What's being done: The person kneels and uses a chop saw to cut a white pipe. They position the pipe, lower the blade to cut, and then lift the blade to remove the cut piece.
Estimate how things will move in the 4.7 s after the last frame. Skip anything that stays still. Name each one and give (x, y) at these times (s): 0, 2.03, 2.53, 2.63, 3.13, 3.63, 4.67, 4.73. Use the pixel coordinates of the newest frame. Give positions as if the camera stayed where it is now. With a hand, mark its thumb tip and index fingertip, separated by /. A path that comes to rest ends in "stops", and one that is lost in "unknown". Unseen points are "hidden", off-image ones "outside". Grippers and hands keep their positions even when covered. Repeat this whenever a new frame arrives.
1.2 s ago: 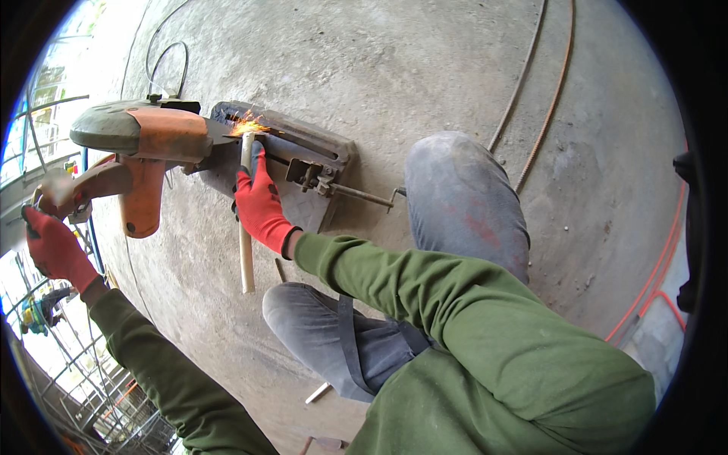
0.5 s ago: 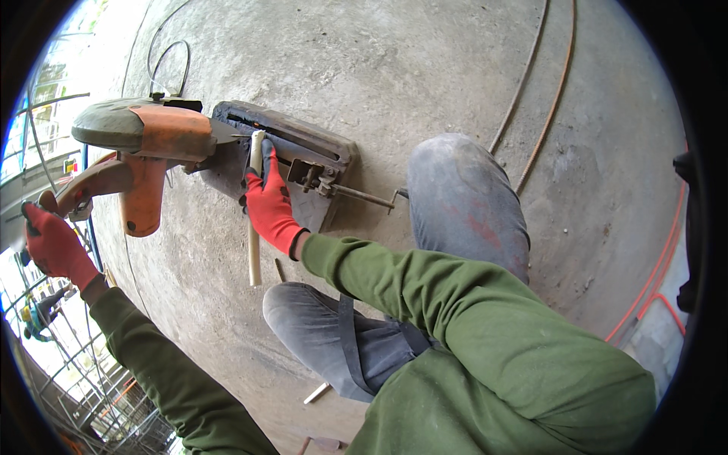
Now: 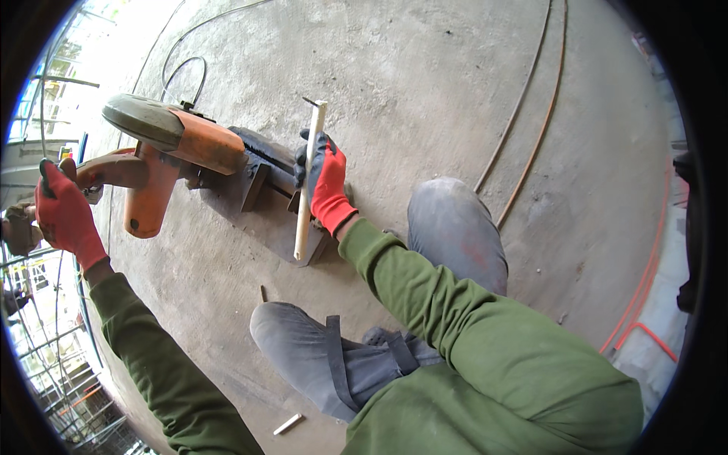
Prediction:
white pipe with a metal pin: (308, 180) (308, 161) (297, 146) (294, 146) (293, 145) (290, 149) (287, 154) (286, 155)
right hand: (321, 135)/(302, 137) (294, 157)/(291, 158) (288, 148)/(279, 146) (279, 149)/(277, 150) (267, 148)/(273, 159) (263, 148)/(268, 159) stops

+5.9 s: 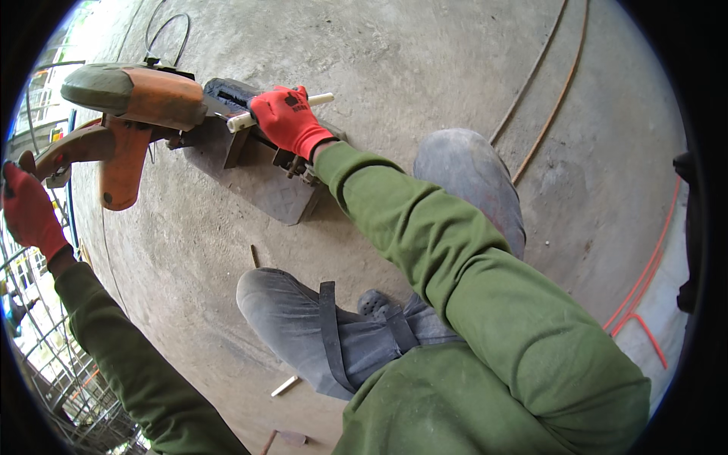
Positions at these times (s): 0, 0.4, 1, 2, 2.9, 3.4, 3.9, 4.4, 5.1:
white pipe with a metal pin: (281, 110) (292, 110) (290, 156) (275, 158) (262, 150) (248, 154) (235, 165) (224, 171) (267, 147)
orange chop saw: (135, 123) (149, 101) (125, 124) (112, 136) (113, 133) (112, 135) (114, 130) (112, 135) (116, 127)
left hand: (28, 175)/(22, 176) (29, 125)/(38, 124) unknown
right hand: (253, 106)/(256, 121) (279, 98)/(279, 99) (283, 102)/(276, 142) (257, 140)/(260, 133) (246, 116)/(250, 122) (239, 115)/(240, 125) (230, 118)/(232, 131) (220, 124)/(222, 137) (251, 111)/(256, 119)

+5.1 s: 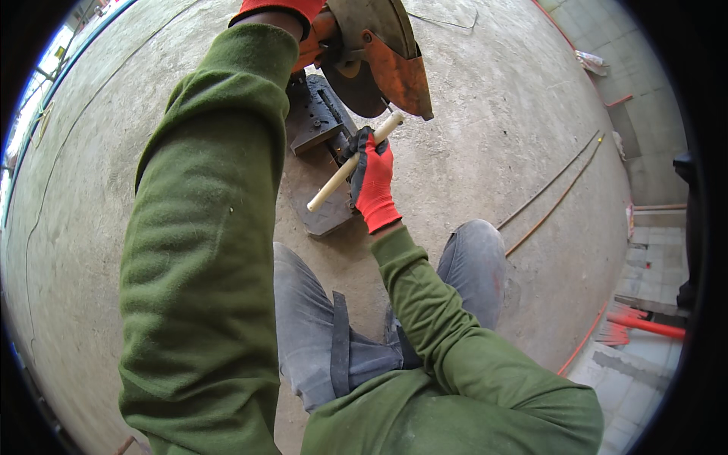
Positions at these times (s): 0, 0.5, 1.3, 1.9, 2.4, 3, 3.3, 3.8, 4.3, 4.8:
white pipe with a metal pin: (355, 162) (366, 164) (393, 154) (384, 152) (382, 152) (382, 159) (382, 161) (382, 157) (387, 163) (390, 226)
right hand: (367, 129)/(361, 137) (367, 135)/(367, 139) (383, 149)/(386, 149) (375, 142)/(378, 144) (371, 143)/(377, 141) (375, 145)/(375, 143) (377, 147)/(376, 146) (374, 141)/(374, 141) (380, 144)/(380, 146) (391, 160)/(377, 170)

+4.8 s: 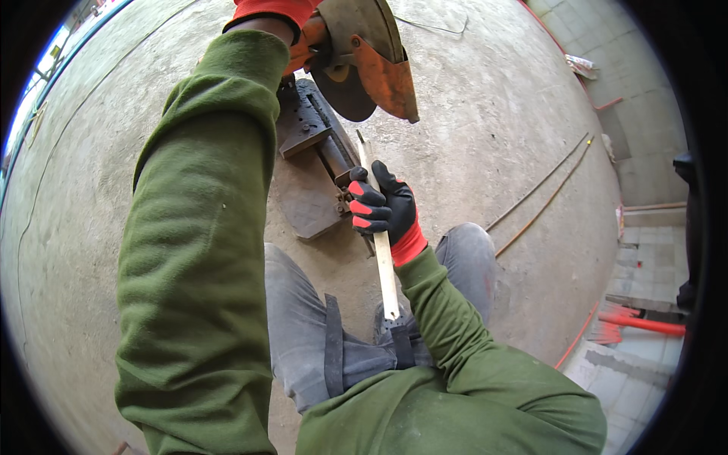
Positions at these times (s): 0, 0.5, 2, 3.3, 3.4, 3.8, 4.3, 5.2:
white pipe with a metal pin: (380, 227) (365, 224) (374, 162) (371, 175) (369, 176) (333, 177) (331, 168) (329, 158)
right hand: (381, 163)/(368, 172) (380, 160)/(360, 173) (367, 144)/(367, 144) (356, 165)/(366, 153) (353, 167)/(362, 157) (329, 144)/(330, 142) (330, 133)/(328, 139) (328, 124)/(334, 125)

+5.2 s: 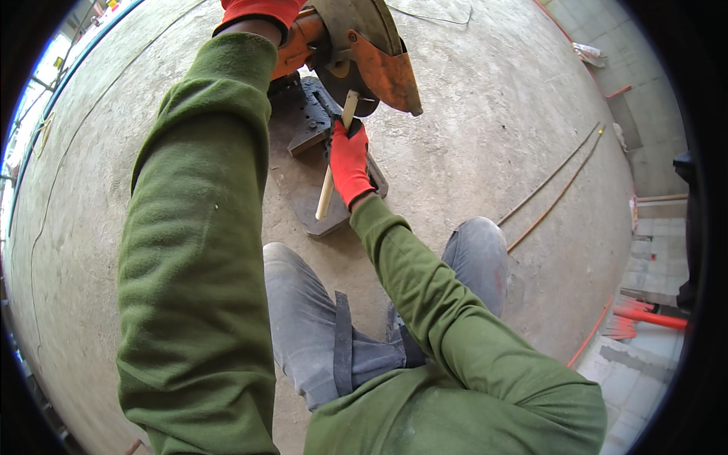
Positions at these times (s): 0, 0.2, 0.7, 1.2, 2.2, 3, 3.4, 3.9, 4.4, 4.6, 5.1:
white pipe with a metal pin: (337, 155) (338, 155) (346, 161) (347, 161) (366, 177) (337, 170) (331, 166) (327, 164) (325, 163) (325, 159) (324, 153)
right hand: (334, 120)/(341, 122) (336, 121)/(341, 123) (341, 127)/(343, 129) (340, 128)/(341, 131) (381, 138)/(359, 150) (384, 126)/(354, 139) (383, 127)/(351, 137) (385, 127)/(351, 133) (388, 124)/(353, 131) (389, 123)/(353, 130) (392, 119)/(356, 125)

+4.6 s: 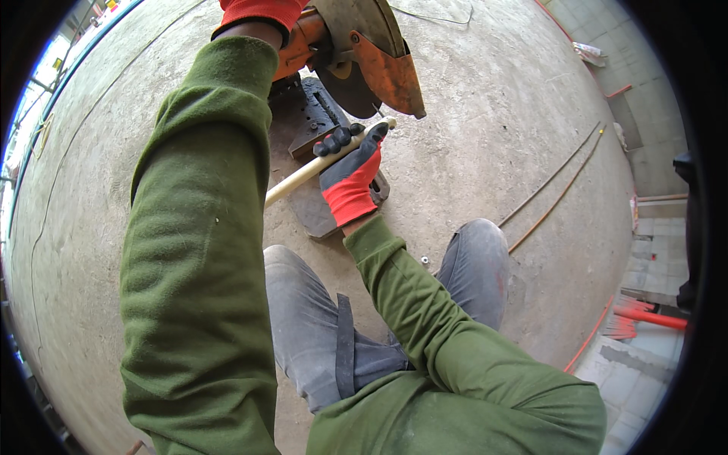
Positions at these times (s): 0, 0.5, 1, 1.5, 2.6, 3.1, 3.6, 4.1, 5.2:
white pipe with a metal pin: (326, 162) (325, 156) (323, 154) (343, 219) (345, 202) (325, 168) (318, 160) (318, 154) (320, 151)
right hand: (391, 125)/(355, 132) (394, 121)/(358, 127) (392, 124)/(356, 128) (387, 153)/(373, 169) (396, 151)/(361, 167) (382, 131)/(346, 139) (379, 130)/(342, 134) (381, 128)/(343, 132) (385, 127)/(351, 128)

